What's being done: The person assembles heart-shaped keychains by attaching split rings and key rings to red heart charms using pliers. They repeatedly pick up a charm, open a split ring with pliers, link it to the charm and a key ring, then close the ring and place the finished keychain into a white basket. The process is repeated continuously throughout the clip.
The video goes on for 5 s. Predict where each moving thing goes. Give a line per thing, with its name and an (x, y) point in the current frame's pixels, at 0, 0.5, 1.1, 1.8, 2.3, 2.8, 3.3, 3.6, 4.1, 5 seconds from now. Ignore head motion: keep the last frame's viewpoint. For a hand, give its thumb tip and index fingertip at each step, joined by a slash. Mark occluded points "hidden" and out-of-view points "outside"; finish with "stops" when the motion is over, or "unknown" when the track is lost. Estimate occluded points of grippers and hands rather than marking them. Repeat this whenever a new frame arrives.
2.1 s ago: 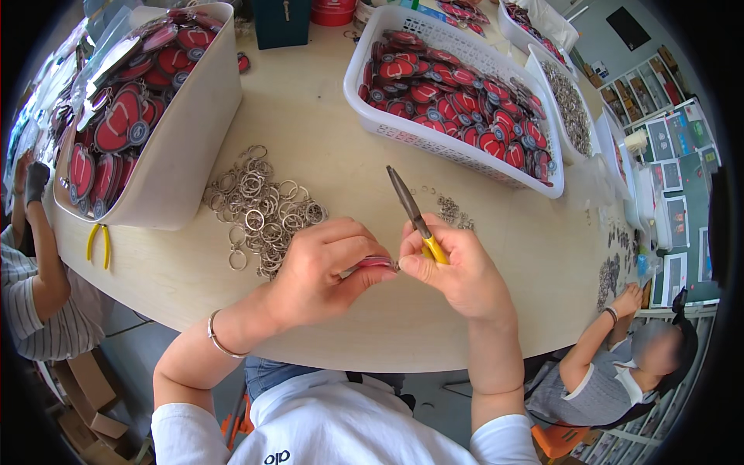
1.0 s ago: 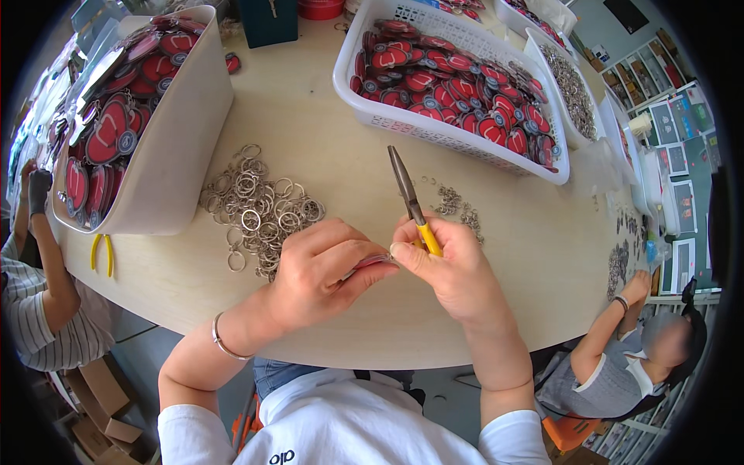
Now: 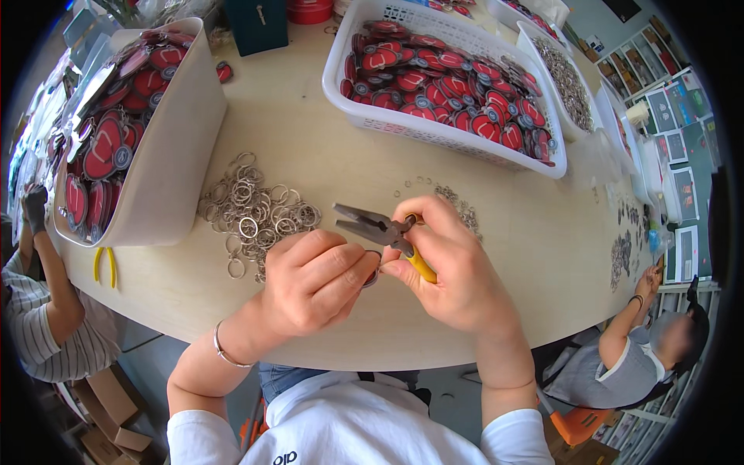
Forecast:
yellow-handled pliers: (389, 235) (416, 210) (410, 223) (424, 226) (417, 251) (385, 240) (263, 155) (295, 150) (478, 166) (476, 182)
red heart charm: (370, 270) (359, 256) (354, 269) (363, 275) (361, 272) (326, 262) (294, 264) (292, 245) (366, 262) (375, 275)
metal key ring with chain: hidden hidden hidden hidden hidden hidden hidden hidden (427, 227) (420, 244)
left hand: (358, 267)/(369, 253) (344, 259)/(354, 245) (350, 268)/(360, 255) (351, 275)/(365, 261) (352, 278)/(369, 249) (326, 262)/(328, 250) (302, 256)/(300, 246) (303, 243)/(305, 229) (383, 259)/(384, 248) (384, 277)/(390, 264)
right hand: (387, 260)/(399, 247) (374, 242)/(381, 242) (373, 261)/(384, 258) (379, 268)/(390, 262) (389, 266)/(403, 257) (349, 251)/(356, 246) (276, 166)/(284, 158) (300, 169)/(312, 163) (436, 218)/(432, 221) (429, 237)/(421, 247)

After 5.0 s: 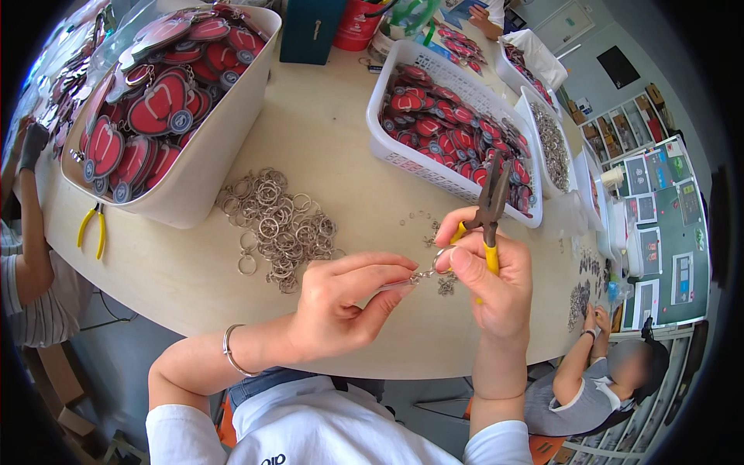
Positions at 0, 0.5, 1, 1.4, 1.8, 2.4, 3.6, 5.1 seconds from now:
yellow-handled pliers: (489, 221) (491, 224) (489, 220) (496, 224) (460, 295) (431, 326) (420, 325) (417, 319)
red heart charm: (393, 285) (392, 285) (393, 284) (394, 284) (375, 306) (363, 314) (367, 326) (365, 314)
metal key ring with chain: (443, 260) (445, 266) (443, 266) (447, 267) (401, 281) (391, 286) stops
right hand: (453, 256)/(442, 263) (453, 261)/(444, 269) (452, 259)/(442, 266) (458, 262)/(448, 266) (427, 323)/(442, 307) (422, 332)/(448, 324) (406, 336)/(428, 328) (409, 328)/(430, 325)

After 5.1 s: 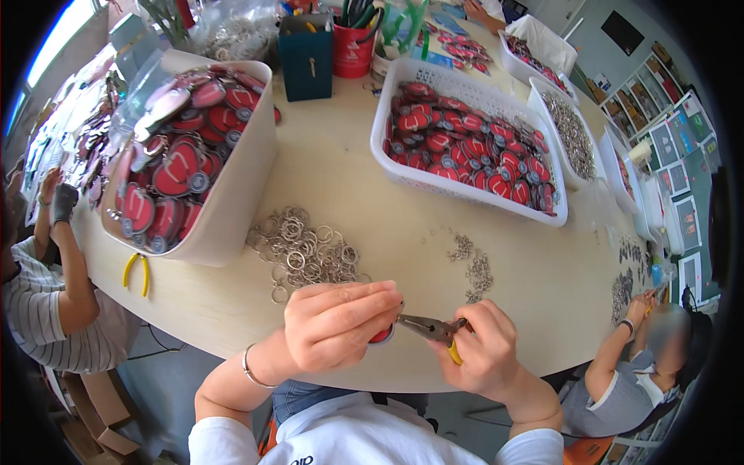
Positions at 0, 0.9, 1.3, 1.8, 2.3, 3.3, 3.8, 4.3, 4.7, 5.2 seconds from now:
yellow-handled pliers: (439, 332) (460, 270) (464, 253) (436, 210) (434, 254) (439, 287) (433, 239) (371, 220) (431, 221) (448, 258)
red heart charm: hidden hidden (424, 117) (394, 274) (391, 279) (396, 307) (408, 340) (428, 349) (405, 311) (398, 305)
metal key ring with chain: hidden hidden hidden hidden hidden hidden hidden (372, 246) (418, 259) (440, 307)
left hand: (372, 314)/(388, 309) (402, 116)/(414, 97) (419, 120)/(422, 114) (395, 266)/(392, 258) (400, 283)/(398, 268) (401, 303)/(404, 293) (396, 334)/(416, 321) (409, 341)/(431, 330) (417, 315)/(418, 306) (413, 308)/(411, 300)
right hand: (433, 342)/(453, 338) (450, 279)/(465, 281) (457, 265)/(465, 266) (432, 233)/(442, 226) (418, 284)/(424, 277) (423, 302)/(438, 299) (402, 265)/(409, 259) (376, 240)/(383, 234) (417, 261)/(421, 253) (436, 310)/(436, 294)

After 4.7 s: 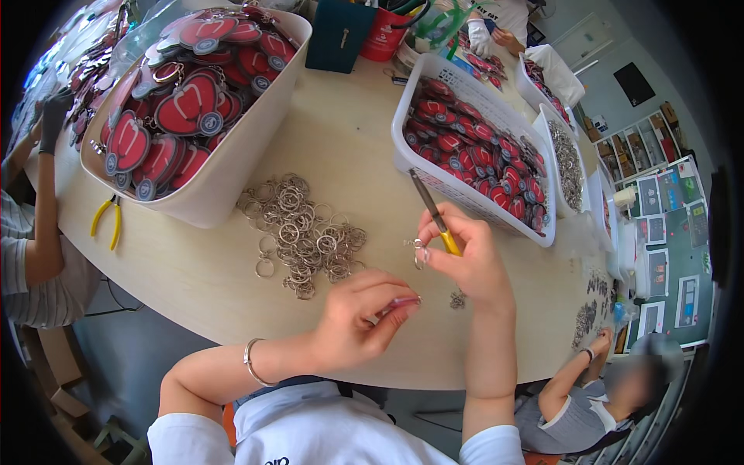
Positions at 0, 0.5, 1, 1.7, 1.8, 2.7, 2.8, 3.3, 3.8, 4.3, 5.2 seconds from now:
yellow-handled pliers: (438, 219) (454, 258) (457, 266) (443, 336) (443, 337) (431, 342) (431, 340) (432, 349) (431, 341) (433, 340) (441, 279)
red heart charm: (399, 305) (393, 298) (393, 296) (387, 334) (386, 335) (384, 345) (384, 346) (381, 333) (379, 344) (381, 341) (218, 22)
metal key ring with chain: (418, 253) (439, 306) (442, 316) (403, 305) (402, 304) (402, 312) (402, 313) hidden hidden hidden hidden
left hand: (410, 310)/(413, 301) (408, 302)/(408, 294) (406, 303)/(408, 293) (368, 329)/(402, 305) (368, 329)/(402, 306) (371, 330)/(400, 315) (377, 331)/(400, 315) (372, 325)/(396, 319) (373, 330)/(395, 316) (368, 330)/(396, 314) (217, 21)/(213, 6)
right hand: (417, 255)/(422, 248) (436, 307)/(437, 292) (438, 319)/(436, 300) (427, 352)/(457, 346) (428, 353)/(457, 346) (432, 354)/(446, 347) (431, 350)/(446, 344) (437, 359)/(454, 356) (437, 345)/(452, 338) (437, 348)/(455, 344) (426, 287)/(439, 291)

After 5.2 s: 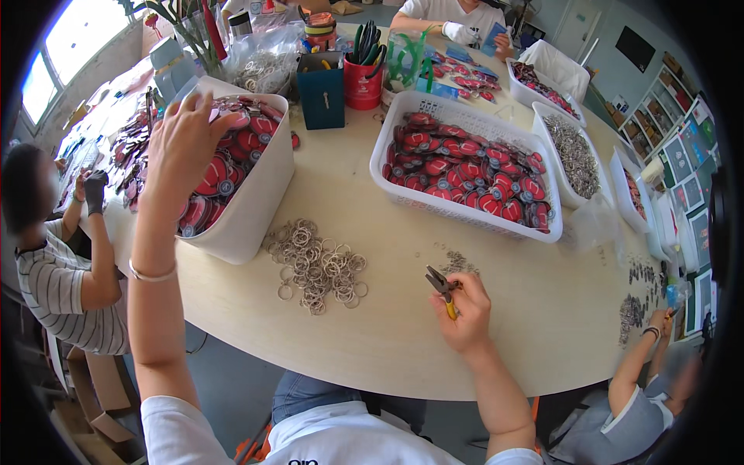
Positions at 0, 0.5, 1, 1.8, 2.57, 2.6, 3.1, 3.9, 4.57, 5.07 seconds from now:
yellow-handled pliers: (444, 291) (448, 281) (433, 242) (430, 240) (440, 247) (438, 247) (427, 257) (429, 252) (444, 239) (445, 243)
red heart charm: hidden hidden hidden hidden (387, 263) (387, 265) (387, 277) (373, 273) (375, 277) (386, 278)
metal key ring with chain: hidden hidden (401, 234) (401, 234) (401, 234) (401, 234) (401, 234) (401, 234) (423, 256) (409, 267)
metal key ring: hidden hidden (380, 255) hidden (347, 232) stops
left hand: (220, 116)/(214, 105) (364, 257)/(361, 249) (381, 242)/(378, 251) (410, 181)/(410, 173) (395, 265)/(391, 250) (396, 269)/(392, 255) (399, 287)/(392, 278) (384, 276)/(384, 266) (384, 277)/(383, 266) (392, 287)/(391, 273)
right hand: (430, 299)/(445, 302) (437, 291)/(448, 292) (430, 262)/(435, 254) (429, 257)/(440, 252) (412, 268)/(416, 269) (412, 270)/(415, 270) (406, 282)/(413, 279) (406, 266)/(415, 263) (421, 260)/(430, 257) (410, 276)/(423, 272)

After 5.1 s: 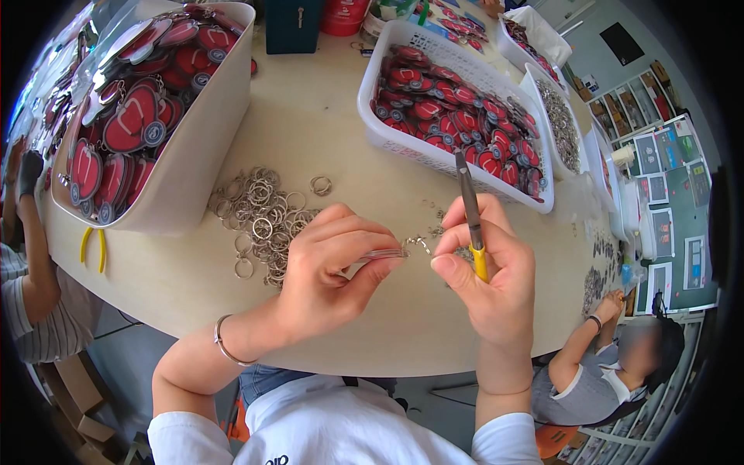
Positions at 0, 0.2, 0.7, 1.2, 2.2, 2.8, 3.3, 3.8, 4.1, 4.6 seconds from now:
yellow-handled pliers: (473, 219) (472, 220) (477, 227) (485, 226) (491, 225) (493, 222) (488, 221) (499, 227) (512, 243) (465, 234)
red heart charm: (382, 255) (384, 254) (382, 252) (382, 253) (388, 255) (387, 258) (390, 262) (387, 264) (384, 266) (385, 281)
metal key ring with chain: (432, 252) (429, 255) (431, 263) (437, 259) (436, 264) (436, 262) (433, 263) (442, 263) (449, 279) (418, 265)
left hand: (388, 264)/(392, 250) (395, 265)/(391, 249) (395, 263)/(393, 248) (393, 261)/(392, 249) (398, 267)/(396, 252) (402, 269)/(398, 255) (404, 277)/(400, 260) (399, 270)/(399, 257) (404, 280)/(405, 266) (409, 305)/(408, 288)
right hand: (428, 260)/(439, 252) (426, 263)/(438, 254) (428, 269)/(440, 262) (437, 268)/(447, 261) (437, 272)/(446, 266) (438, 272)/(449, 263) (436, 273)/(446, 264) (445, 274)/(454, 267) (452, 293)/(456, 283) (433, 268)/(419, 241)

